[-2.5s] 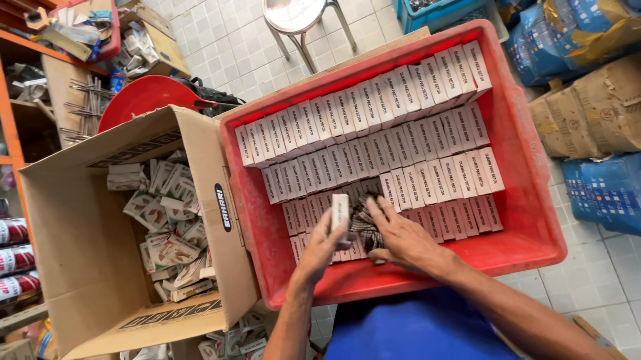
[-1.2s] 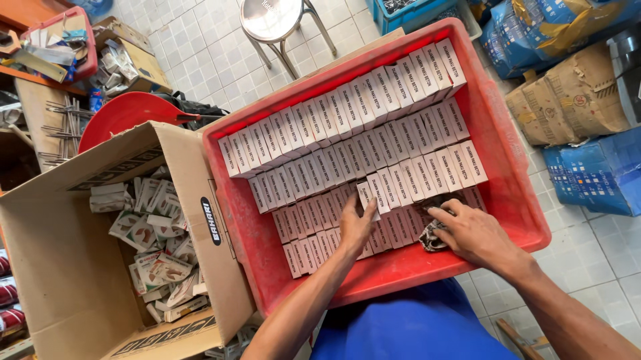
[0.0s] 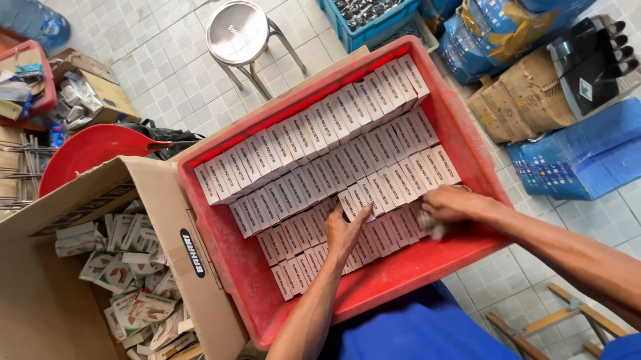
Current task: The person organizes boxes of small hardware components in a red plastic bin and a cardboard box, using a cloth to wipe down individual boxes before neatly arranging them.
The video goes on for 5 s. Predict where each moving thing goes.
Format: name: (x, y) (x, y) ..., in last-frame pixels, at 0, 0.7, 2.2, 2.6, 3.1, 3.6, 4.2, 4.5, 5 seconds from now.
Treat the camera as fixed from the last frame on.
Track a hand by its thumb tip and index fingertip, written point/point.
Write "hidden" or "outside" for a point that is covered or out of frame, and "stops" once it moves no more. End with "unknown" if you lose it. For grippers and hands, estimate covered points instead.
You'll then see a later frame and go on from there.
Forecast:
checkered cloth: (435, 218) (445, 208) (289, 192) stops
small white box: (350, 206) (352, 204) (336, 205) (341, 202) hidden hidden hidden hidden hidden
bunch of small white boxes: (366, 198) (366, 198) (354, 199) (357, 198) (419, 231) (449, 198) (459, 200) (450, 202) (455, 200)
left hand: (374, 211)/(349, 214) (363, 206)/(350, 207) (368, 210)/(341, 218) (379, 209)/(338, 209) (443, 247)/(395, 229) (471, 204)/(418, 207) (473, 216)/(446, 231) (462, 215)/(439, 227) (460, 233)/(437, 220)
right hand: (424, 216)/(432, 218) (436, 234)/(443, 229) (409, 196)/(400, 191) (406, 213)/(381, 204) (464, 183)/(457, 167) (474, 190)/(474, 175) (475, 225)/(470, 223) (458, 234)/(457, 198) (466, 241)/(463, 226)

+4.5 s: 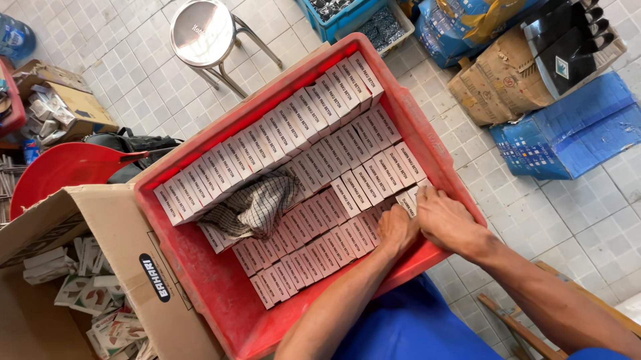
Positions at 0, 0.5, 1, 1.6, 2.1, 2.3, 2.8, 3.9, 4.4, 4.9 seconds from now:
bunch of small white boxes: (354, 191) (354, 191) (354, 191) (354, 191) (346, 191) (341, 195) (362, 219) (364, 225) (382, 225) (387, 225)
left hand: (427, 213)/(408, 225) (426, 232)/(404, 220) (429, 233)/(403, 219) (387, 228)/(375, 244) (366, 190)/(331, 204) (350, 205)/(337, 207) (385, 228)/(356, 225) (383, 237)/(359, 235) (387, 236)/(374, 234) (393, 233)/(381, 214)
right hand: (428, 232)/(425, 195) (433, 239)/(432, 223) (428, 209)/(418, 203) (411, 223)/(412, 215) (392, 237)/(397, 232) (385, 229)/(379, 219) (406, 231)/(412, 227) (404, 249)/(378, 224) (415, 222)/(388, 208) (415, 236)/(391, 208)

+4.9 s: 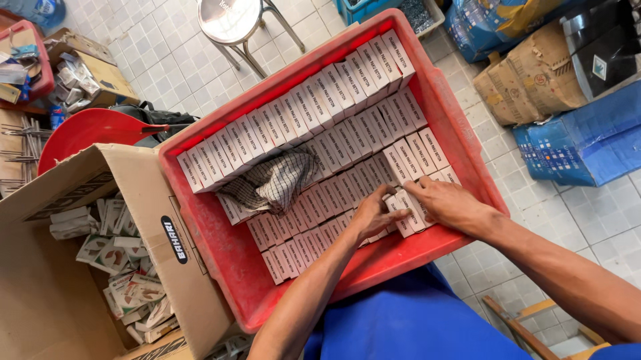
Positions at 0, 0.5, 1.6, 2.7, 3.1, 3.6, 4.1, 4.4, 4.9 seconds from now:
checkered cloth: (272, 181) (272, 181) (272, 181) (272, 181) (279, 180) (282, 177) (253, 195) (254, 202) (254, 202)
left hand: (412, 220)/(401, 201) (420, 240)/(398, 201) (406, 222)/(382, 196) (400, 225)/(374, 203) (233, 190)/(232, 195) (273, 169)/(232, 184) (260, 191)/(246, 189) (317, 196)/(318, 185) (313, 195)/(305, 178)
right hand: (433, 226)/(412, 196) (433, 231)/(412, 199) (427, 225)/(426, 206) (418, 228)/(419, 210) (386, 142)/(396, 108) (281, 150)/(287, 107) (298, 165)/(287, 113) (296, 161)/(280, 114) (310, 156)/(281, 112)

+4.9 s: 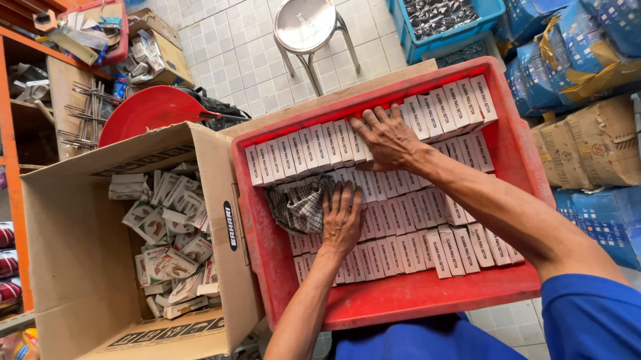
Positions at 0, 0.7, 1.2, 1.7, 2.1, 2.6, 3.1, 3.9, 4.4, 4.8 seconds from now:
bunch of small white boxes: (379, 135) (389, 204) (414, 260) (413, 259) (405, 259) (409, 258) (411, 257) (403, 257) (387, 223) (427, 208)
left hand: (363, 211)/(361, 194) (360, 215)/(357, 198) (410, 253)/(399, 241) (414, 284)/(403, 242) (414, 275)/(398, 244) (416, 272)/(389, 237) (416, 256)/(394, 229) (410, 268)/(380, 235) (391, 231)/(354, 207) (434, 214)/(399, 193)
right hand: (369, 173)/(353, 126) (384, 247)/(380, 176) (401, 299)/(399, 247) (424, 267)/(401, 239) (411, 271)/(399, 246) (402, 174)/(395, 118) (412, 150)/(446, 93) (419, 266)/(419, 243) (428, 271)/(420, 264) (427, 272)/(424, 266)

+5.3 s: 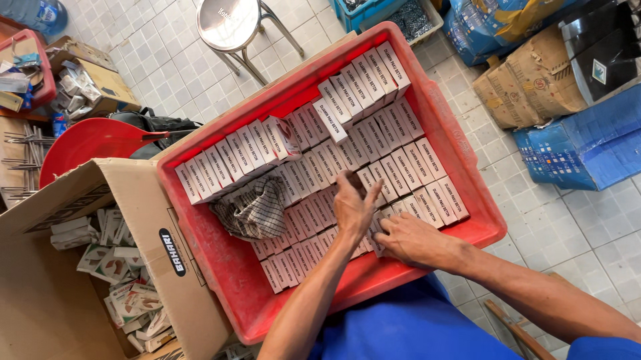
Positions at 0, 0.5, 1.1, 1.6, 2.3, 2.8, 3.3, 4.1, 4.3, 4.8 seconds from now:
bunch of small white boxes: (373, 186) (367, 190) (366, 191) stops
row of small white boxes: (365, 84) (365, 84) (365, 84) (359, 89) (351, 93) (354, 91) (349, 94) (337, 109) (336, 124) (344, 147)
left hand: (382, 188)/(353, 179) (377, 190)/(362, 198) (362, 190)/(359, 198) (368, 190)/(363, 188) (340, 171)/(324, 149) (344, 166)/(323, 146) (319, 157)/(326, 147) (308, 165)/(314, 154) (309, 179)/(317, 164) (317, 196)/(310, 189)
right hand: (384, 255)/(383, 247) (388, 252)/(389, 241) (376, 165)/(382, 133) (320, 114)/(369, 56) (307, 124)/(361, 61) (312, 129)/(362, 62) (319, 118)/(369, 58) (341, 117)/(375, 88) (338, 140)/(371, 113) (362, 148)/(377, 140)

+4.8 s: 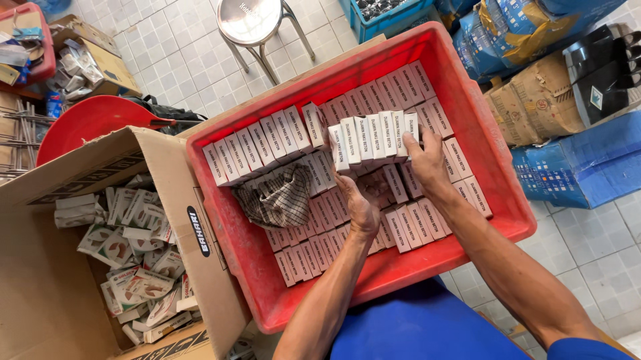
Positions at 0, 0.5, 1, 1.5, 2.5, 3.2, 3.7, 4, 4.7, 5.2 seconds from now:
checkered cloth: (274, 197) (274, 197) (274, 197) (274, 197) (274, 197) (274, 197) (274, 197) (274, 197) (435, 179) (450, 197)
bunch of small white boxes: (385, 186) (385, 186) (385, 186) (396, 179) (388, 182) stops
row of small white boxes: (374, 138) (345, 195) (332, 227) (337, 218) (350, 204) stops
left hand: (345, 184)/(334, 179) (292, 231)/(302, 214) (313, 263)/(319, 253) (331, 234)/(319, 251) (339, 226)/(321, 230) (344, 210)/(331, 214) (336, 203)/(330, 213) (339, 215)/(331, 219) (341, 208)/(316, 209) (343, 210)/(322, 212)
right hand: (398, 138)/(409, 133) (375, 201)/(369, 199) (361, 225)/(355, 205) (375, 193)/(374, 186) (390, 223)/(399, 223) (381, 209)/(379, 188) (354, 230)/(342, 194) (345, 224)/(321, 199) (487, 182)/(478, 174) (444, 232)/(467, 222)

